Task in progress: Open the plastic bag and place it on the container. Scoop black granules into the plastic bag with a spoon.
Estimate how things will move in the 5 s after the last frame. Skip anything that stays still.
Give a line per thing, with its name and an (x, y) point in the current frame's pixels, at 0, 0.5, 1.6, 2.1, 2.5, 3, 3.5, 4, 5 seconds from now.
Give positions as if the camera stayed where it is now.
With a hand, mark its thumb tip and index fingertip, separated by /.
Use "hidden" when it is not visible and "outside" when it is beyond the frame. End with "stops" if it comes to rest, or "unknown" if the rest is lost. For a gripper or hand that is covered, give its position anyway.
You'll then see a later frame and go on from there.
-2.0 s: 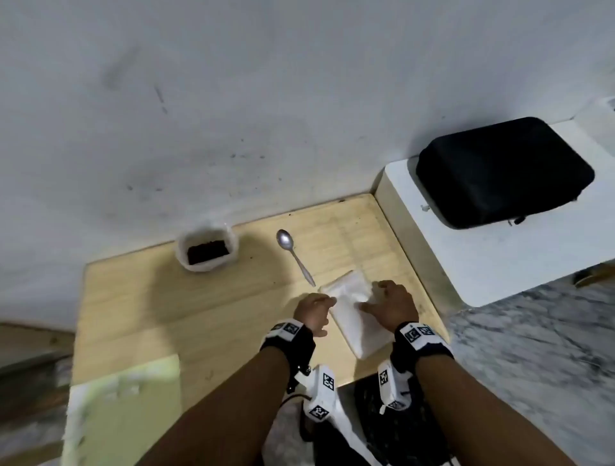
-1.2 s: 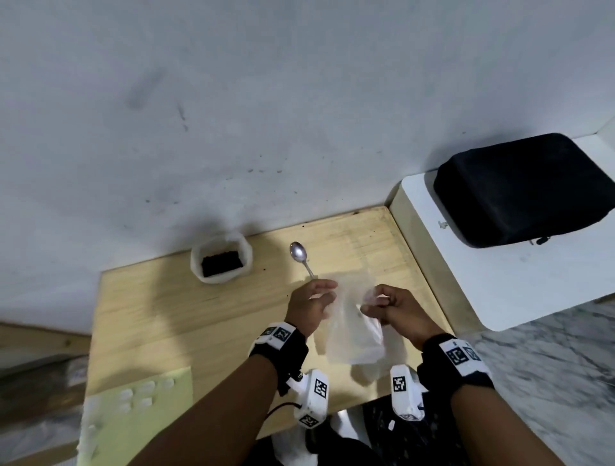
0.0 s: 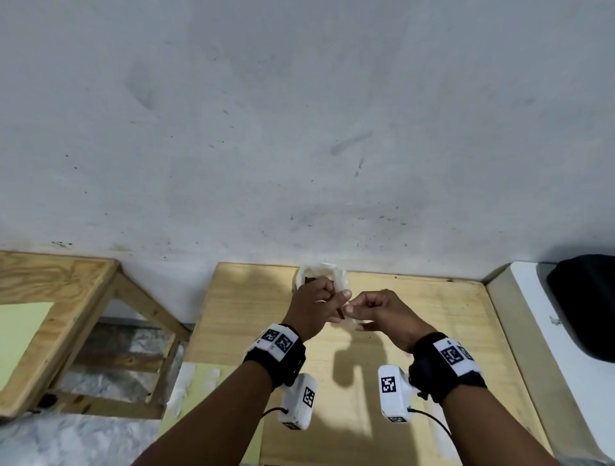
clear plastic zip bag: (344, 313) (341, 316) (330, 308) (328, 324) (329, 321) (295, 314) (298, 305) (292, 303) (289, 304)
metal spoon: (390, 310) (390, 310) (390, 310) (393, 314) (387, 315) (391, 284) (349, 281) (350, 288) (353, 282)
left hand: (347, 293)/(330, 301) (335, 294)/(326, 307) (337, 326)/(329, 285) (342, 323)/(329, 292) (343, 321)/(330, 289) (310, 306)/(296, 284) (314, 296)/(307, 284) (306, 294)/(303, 284) (299, 299)/(299, 287)
right hand: (345, 310)/(349, 312) (344, 307)/(350, 312) (341, 305)/(340, 302) (396, 333)/(402, 337) (401, 330)/(402, 331) (404, 278)/(408, 283) (353, 275)/(361, 281) (354, 282)/(361, 286) (362, 277)/(365, 282)

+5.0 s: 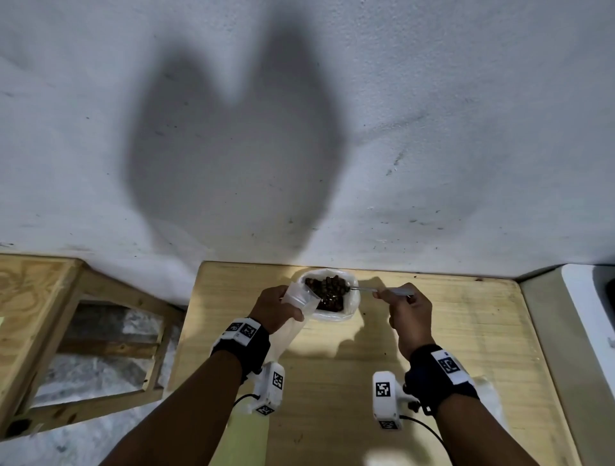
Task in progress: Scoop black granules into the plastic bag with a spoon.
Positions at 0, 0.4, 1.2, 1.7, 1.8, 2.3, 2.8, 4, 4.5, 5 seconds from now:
metal spoon: (366, 289) (335, 285) (361, 289) (342, 293) (346, 292) (366, 292) (343, 295) (338, 305) (342, 297) (353, 296)
right hand: (381, 292)/(384, 298) (341, 285)/(357, 291) (367, 294)/(377, 302) (343, 294)/(352, 301) (346, 294)/(357, 302) (375, 296)/(388, 302) (347, 295)/(361, 301) (337, 309)/(342, 315) (339, 299)/(350, 310) (358, 300)/(370, 309)

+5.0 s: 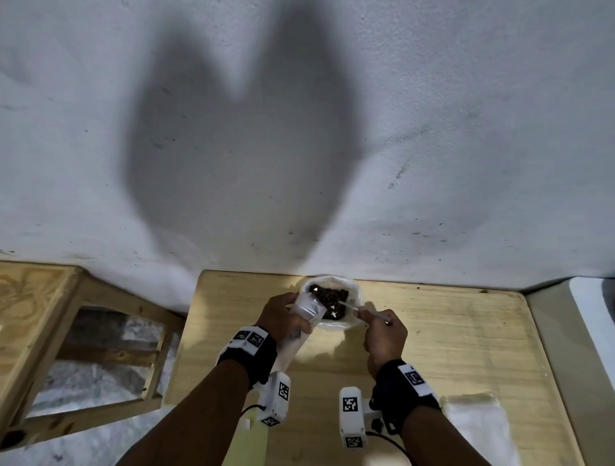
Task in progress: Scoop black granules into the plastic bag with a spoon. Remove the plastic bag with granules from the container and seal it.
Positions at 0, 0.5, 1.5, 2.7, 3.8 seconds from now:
clear plastic zip bag: (298, 331) (297, 332) (291, 341) (342, 346) (340, 334)
metal spoon: (355, 308) (365, 299) (356, 304) hidden hidden
left hand: (310, 332)/(310, 310) (311, 335)/(311, 307) (309, 338)/(303, 305) (335, 305)/(314, 324) (313, 293)/(316, 298)
right hand: (359, 312)/(372, 322) (372, 302)/(388, 310) (365, 308)/(363, 311) (356, 313)/(357, 312) (354, 349)/(364, 341)

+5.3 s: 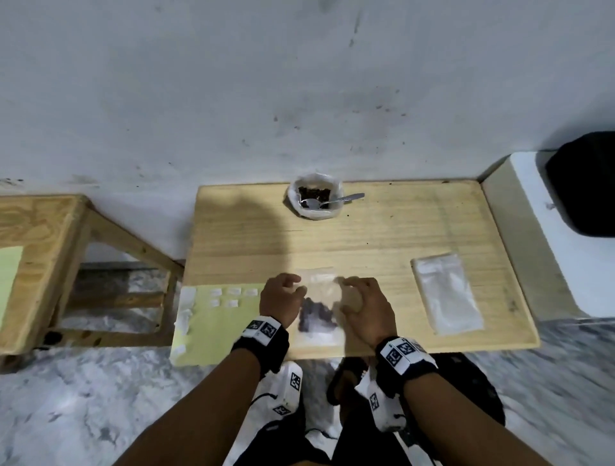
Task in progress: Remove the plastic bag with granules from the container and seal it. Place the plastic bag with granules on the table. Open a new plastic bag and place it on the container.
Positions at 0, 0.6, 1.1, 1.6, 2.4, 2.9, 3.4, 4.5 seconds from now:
clear plastic zip bag: (447, 293) (455, 293) (465, 289) (432, 262) (292, 218) (312, 207) (325, 198) (323, 202)
left hand: (303, 288)/(302, 281) (433, 288)/(433, 290) (436, 290)/(438, 286) (408, 261)/(421, 257) (300, 202)/(287, 217) (305, 205)/(304, 217) (316, 191)/(318, 211) (333, 238)/(319, 173)
right hand: (343, 307)/(339, 285) (455, 294)/(470, 279) (473, 288)/(478, 279) (443, 267)/(447, 247) (295, 223)/(302, 222) (316, 211)/(324, 212) (333, 197)/(343, 196) (338, 211)/(320, 203)

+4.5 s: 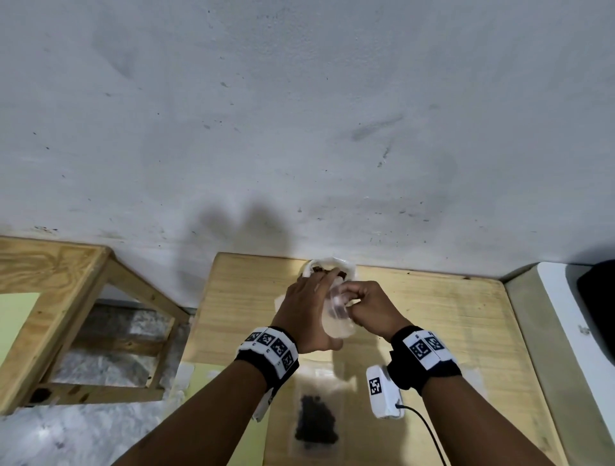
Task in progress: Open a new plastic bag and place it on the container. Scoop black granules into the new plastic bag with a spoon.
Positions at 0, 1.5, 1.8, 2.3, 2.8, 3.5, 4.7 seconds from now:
clear plastic zip bag: (336, 309) (308, 305) (306, 303) (306, 301) (308, 300) stops
metal spoon: hidden (350, 286) (355, 290) (359, 276) (347, 287) (362, 290) (356, 285)
left hand: (343, 345)/(336, 271) (329, 313)/(311, 277) (329, 299)/(318, 278) (328, 297)/(317, 281) (326, 308)/(311, 275) (328, 311)/(310, 274) (330, 306)/(310, 276)
right hand: (351, 312)/(333, 301) (356, 285)/(358, 279) (356, 287)/(369, 290) (370, 272)/(376, 279) (349, 282)/(354, 286) (377, 285)/(388, 293) (363, 280)/(372, 285)

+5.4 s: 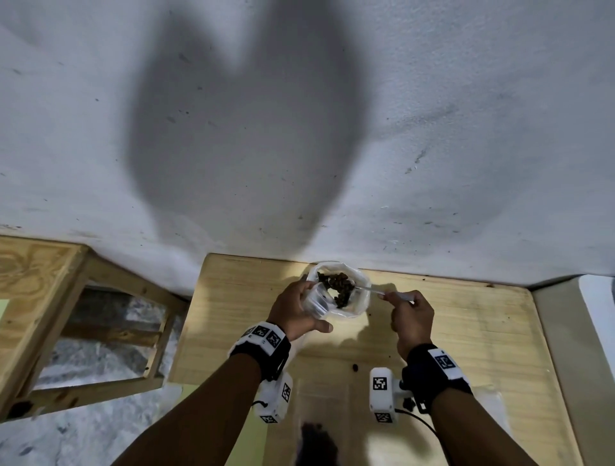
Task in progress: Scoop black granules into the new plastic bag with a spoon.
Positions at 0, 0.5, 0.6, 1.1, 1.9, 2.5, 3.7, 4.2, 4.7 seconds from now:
clear plastic zip bag: (313, 311) (314, 309) (315, 310) (314, 309) (317, 306) (316, 306) (306, 311) (328, 314) (333, 329)
metal spoon: (371, 290) (370, 299) (368, 300) (368, 292) (351, 291) (373, 295) (363, 298) hidden hidden
left hand: (334, 328)/(312, 283) (334, 324)/(310, 281) (333, 324)/(311, 281) (334, 325)/(312, 283) (332, 327)/(315, 282) (335, 326)/(312, 279) (330, 319)/(302, 274) (351, 325)/(315, 262) (335, 290)/(327, 300)
right hand: (387, 295)/(397, 302) (388, 300)/(404, 313) (386, 302)/(403, 316) (384, 295)/(396, 307) (353, 291)/(362, 299) (395, 298)/(408, 311) (371, 300)/(377, 306) (342, 300)/(344, 298) (346, 295)/(356, 299)

